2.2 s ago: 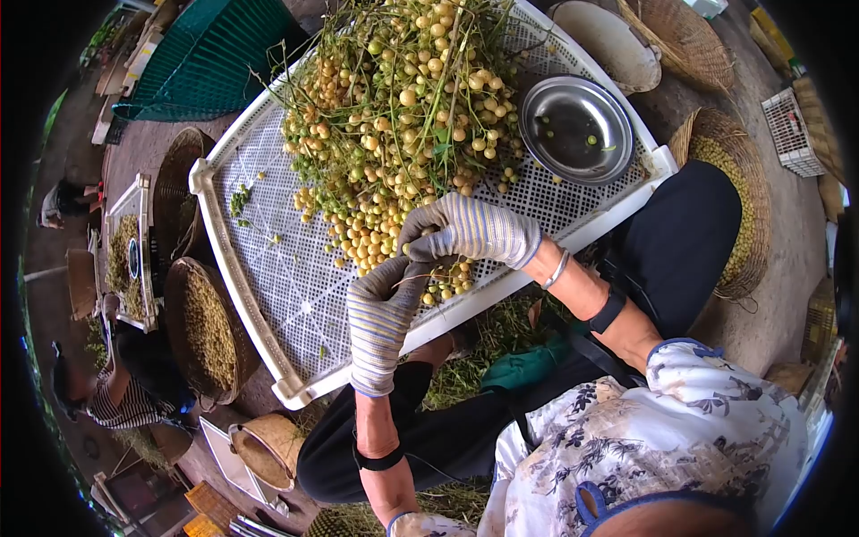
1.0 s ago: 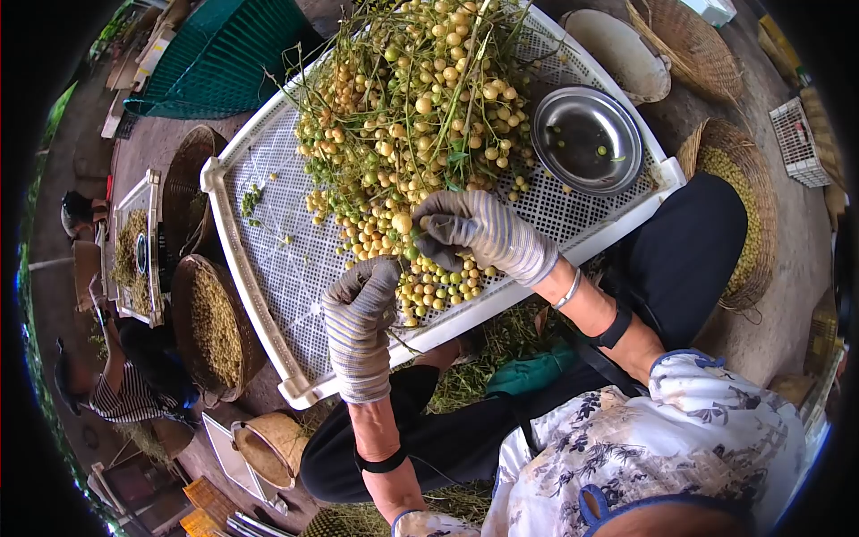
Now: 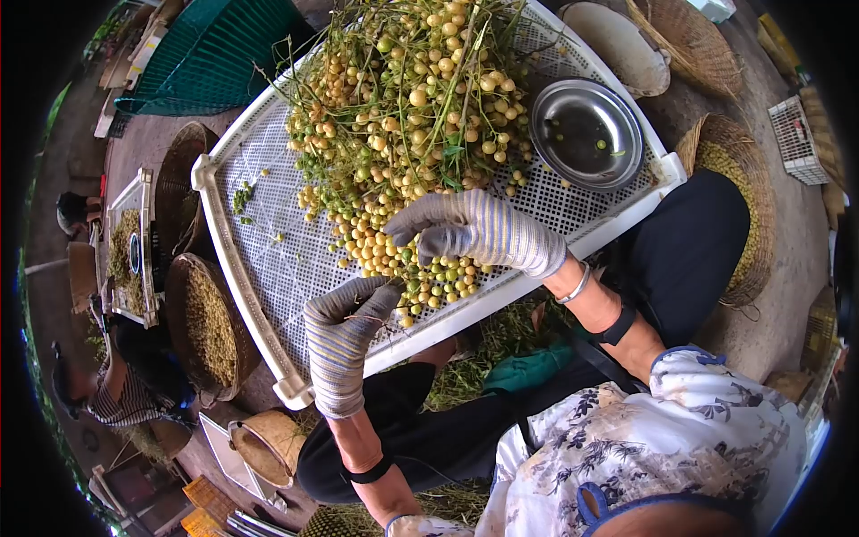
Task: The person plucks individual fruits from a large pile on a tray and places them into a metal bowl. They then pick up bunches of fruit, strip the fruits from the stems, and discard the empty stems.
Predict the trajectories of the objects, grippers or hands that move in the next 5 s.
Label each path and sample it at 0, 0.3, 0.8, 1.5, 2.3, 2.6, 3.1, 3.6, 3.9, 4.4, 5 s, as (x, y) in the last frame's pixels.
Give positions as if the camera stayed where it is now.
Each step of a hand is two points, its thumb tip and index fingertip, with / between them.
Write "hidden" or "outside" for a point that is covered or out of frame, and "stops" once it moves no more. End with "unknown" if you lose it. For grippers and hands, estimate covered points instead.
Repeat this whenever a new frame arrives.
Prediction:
thin fruit stem: (372, 314) (391, 304) (413, 313) (383, 305) hidden hidden hidden hidden hidden hidden hidden
small green fruit: (427, 249) (435, 249) (449, 249) (524, 169) (587, 102) hidden hidden hidden hidden hidden hidden
leafy fruit sprig: (455, 141) (455, 141) (455, 141) (455, 141) (455, 141) (455, 141) (437, 146) (394, 234) (344, 265) (401, 287) (419, 283)
left hand: (392, 295)/(389, 283) (408, 285)/(403, 278) (431, 290)/(423, 277) (393, 279)/(381, 270) (196, 475)/(175, 459) unknown
right hand: (419, 251)/(402, 238) (416, 244)/(407, 239) (434, 217)/(422, 218) (449, 217)/(434, 221) (580, 108)/(574, 95) unknown

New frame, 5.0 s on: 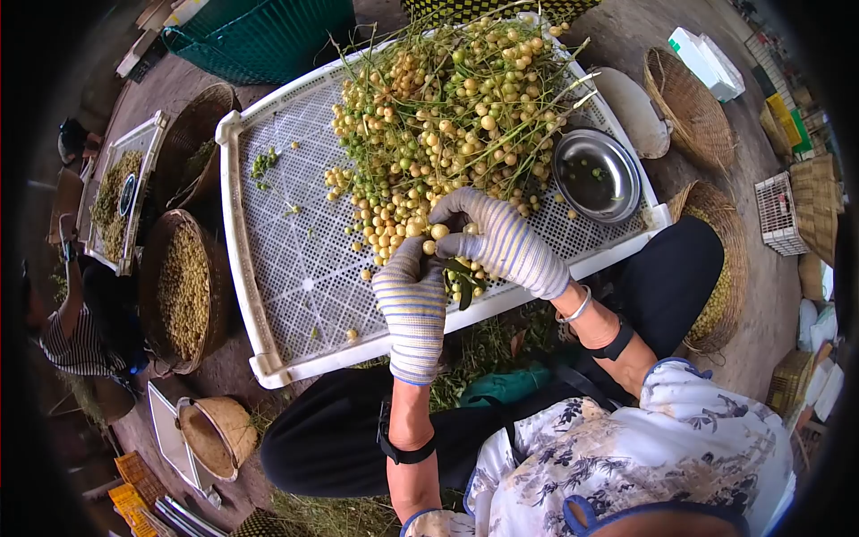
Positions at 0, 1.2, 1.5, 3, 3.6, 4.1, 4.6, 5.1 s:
leafy fruit sprig: (450, 264) (455, 280) (446, 296) (423, 307) (381, 297) (441, 322) (417, 334) (461, 312)
branched bunch of yellow fruit: (510, 140) (510, 140) (510, 140) (510, 140) (510, 140) (514, 143) (462, 198) (443, 190)
left hand: (436, 250)/(429, 240) (440, 257)/(434, 251) (434, 258)/(433, 258) (411, 263)/(421, 268) (350, 257)/(364, 252) (439, 257)/(467, 249) (426, 256)/(462, 246) (449, 233)/(454, 246)
right hand: (438, 241)/(438, 217) (430, 263)/(430, 238) (466, 193)/(456, 201) (481, 205)/(453, 217) (447, 244)/(438, 216) (555, 97)/(559, 94) (454, 348)/(451, 336) (444, 190)/(425, 167)

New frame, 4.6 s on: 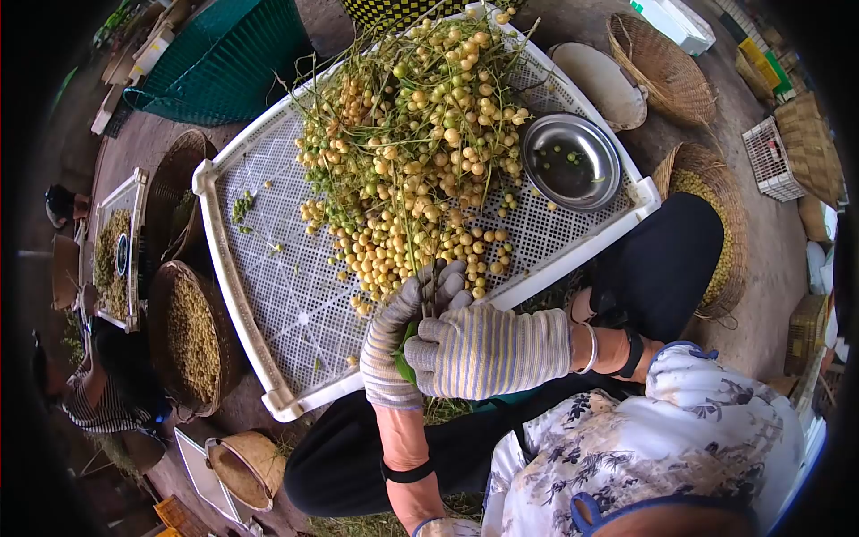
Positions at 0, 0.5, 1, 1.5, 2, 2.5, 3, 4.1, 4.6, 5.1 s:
leafy fruit sprig: (407, 357) (447, 328) (425, 376) (422, 387) (411, 372) (418, 366) (414, 363) (442, 339) (422, 355) (428, 346)
branched bunch of yellow fruit: (429, 215) (413, 207) (375, 222) (376, 228) (353, 236) (370, 238) (363, 244) (371, 249) (368, 249) (385, 256)
left hand: (399, 284)/(435, 266) (421, 255)/(428, 267) (388, 301)/(398, 283) (382, 294)/(398, 280) (360, 289)/(380, 284) (372, 285)/(384, 285) (366, 288)/(378, 290) (400, 289)/(383, 280) (378, 284)/(384, 291) (396, 279)/(396, 276)
right hand: (437, 371)/(431, 361) (412, 209)/(388, 190) (437, 181)/(423, 167) (426, 266)/(396, 268) (423, 274)/(406, 254) (419, 260)/(408, 259) (425, 266)/(420, 256) (400, 280)/(397, 257) (438, 230)/(428, 202) (412, 282)/(390, 235)

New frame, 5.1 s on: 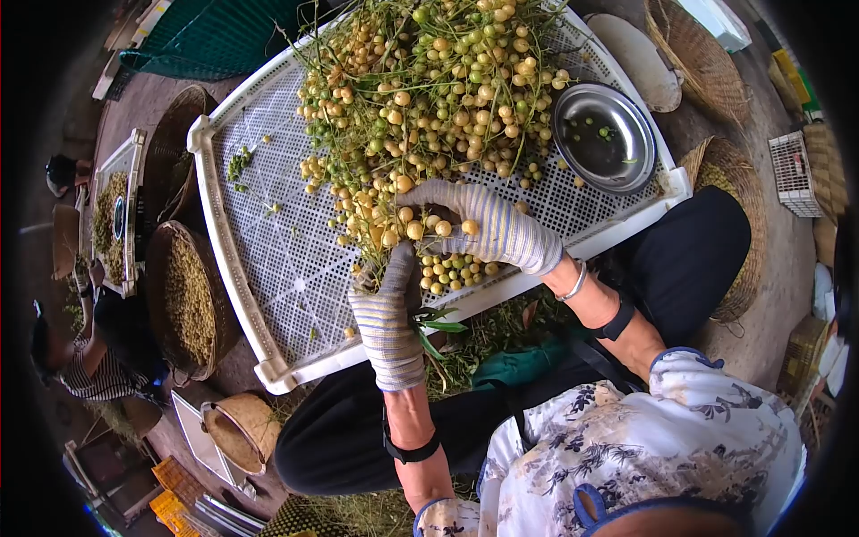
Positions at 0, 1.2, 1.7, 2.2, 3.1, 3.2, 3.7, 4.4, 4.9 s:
leafy fruit sprig: (435, 329) (428, 325) (423, 330) (410, 347) (396, 348) (397, 347) (415, 358) (418, 325) (447, 332)
branched bunch of yellow fruit: (392, 222) (385, 222) (376, 228) (360, 243) (341, 249) (345, 246) (390, 250) (359, 234) (399, 237)
left hand: (404, 252)/(403, 247) (402, 249)/(397, 247) (396, 255)/(392, 252) (384, 260)/(384, 257) (363, 259)/(364, 275) (367, 258)/(368, 271) (402, 267)/(414, 265) (384, 258)/(384, 248) (430, 272)/(423, 259)
right hand: (421, 257)/(399, 200) (433, 214)/(417, 211) (423, 215)/(414, 201) (427, 219)/(410, 194) (456, 241)/(431, 232) (451, 245)/(432, 244) (436, 249)/(403, 235) (445, 207)/(440, 188) (439, 256)/(422, 221)

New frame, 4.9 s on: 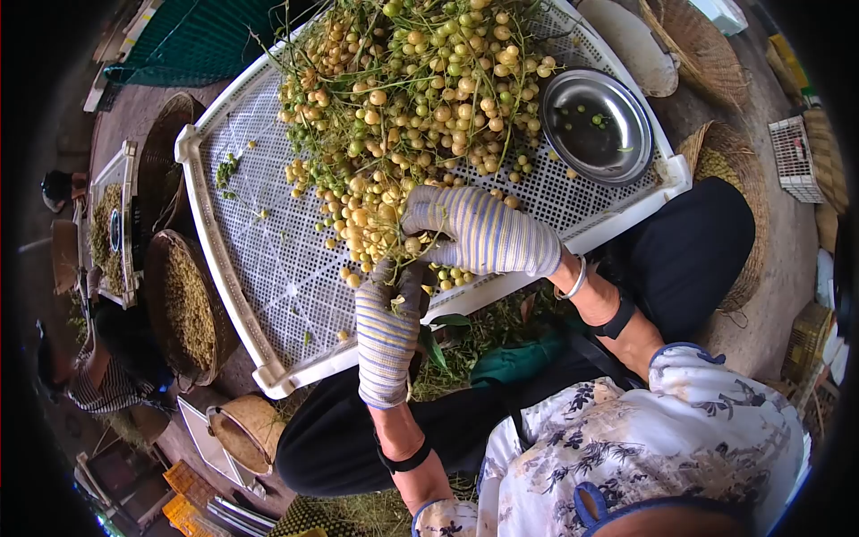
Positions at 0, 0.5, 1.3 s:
branched bunch of yellow fruit: (383, 242) (378, 240) (398, 234)
left hand: (415, 276)/(409, 262) (408, 275)/(395, 257) (405, 258)/(427, 278)

